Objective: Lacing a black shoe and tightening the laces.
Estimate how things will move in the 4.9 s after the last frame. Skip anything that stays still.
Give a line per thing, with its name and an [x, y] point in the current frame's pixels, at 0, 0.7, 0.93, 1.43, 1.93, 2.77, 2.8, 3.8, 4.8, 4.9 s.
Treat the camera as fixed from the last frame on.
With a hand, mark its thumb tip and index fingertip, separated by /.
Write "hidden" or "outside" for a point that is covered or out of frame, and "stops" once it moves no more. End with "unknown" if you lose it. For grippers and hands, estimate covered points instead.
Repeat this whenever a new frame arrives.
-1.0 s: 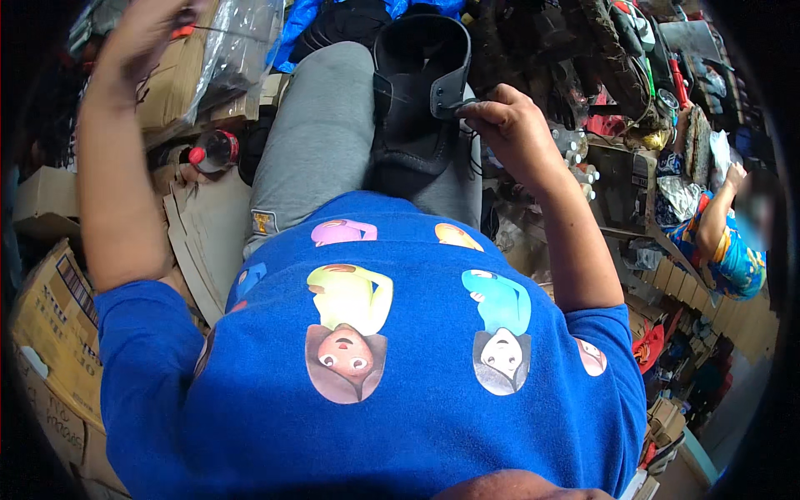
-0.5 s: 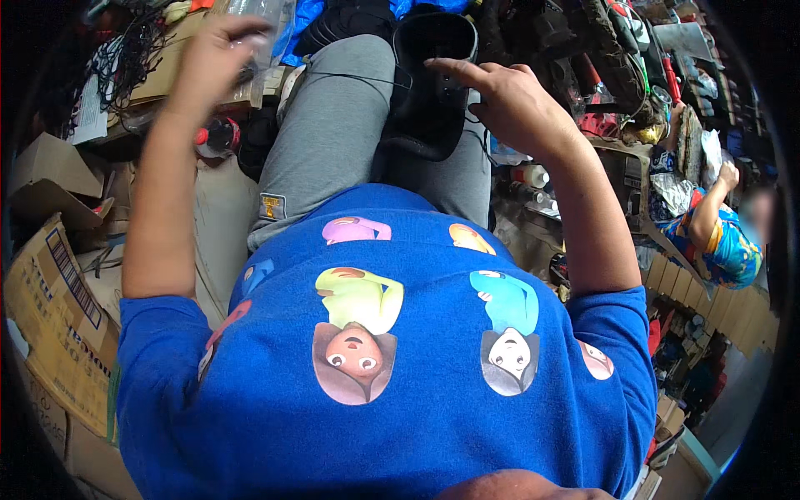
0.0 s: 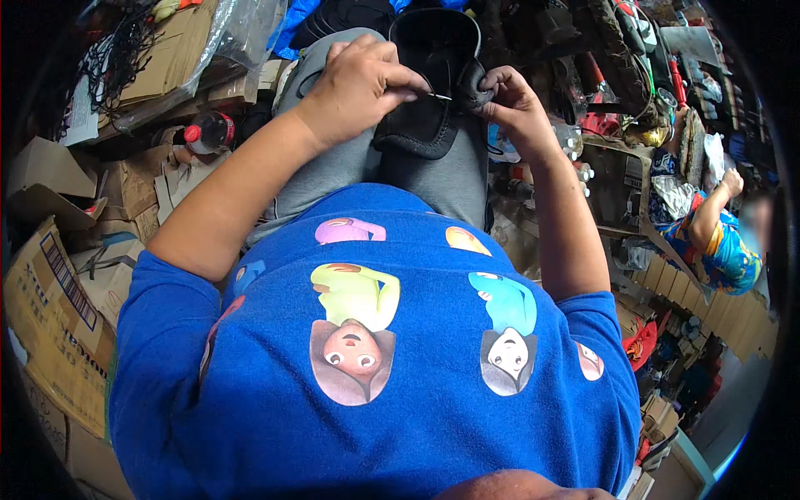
right hand: [477, 106]/[484, 82] [478, 107]/[479, 87] [475, 106]/[476, 82] [468, 117]/[464, 104] [473, 114]/[466, 106] [466, 113]/[461, 104] [464, 115]/[460, 105] [465, 119]/[455, 104] stops

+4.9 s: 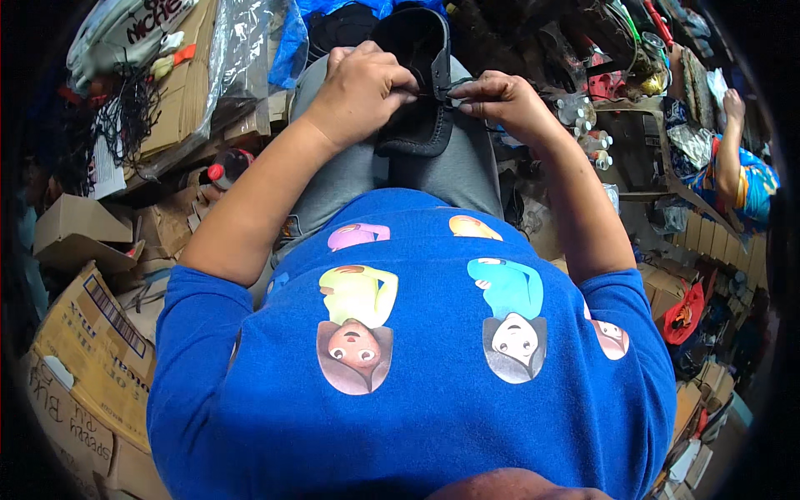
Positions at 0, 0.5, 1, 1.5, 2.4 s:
black shoelace: [441, 96] [445, 95] [453, 99] [446, 98] [468, 91]
left hand: [401, 100]/[410, 91] [424, 97]/[421, 85] [390, 102]/[391, 94] [399, 95]/[414, 87] [409, 102]/[417, 99]
right hand: [462, 116]/[451, 98] [455, 104]/[452, 92] [462, 99]/[470, 97] [451, 99]/[461, 97] [486, 94]/[490, 94]

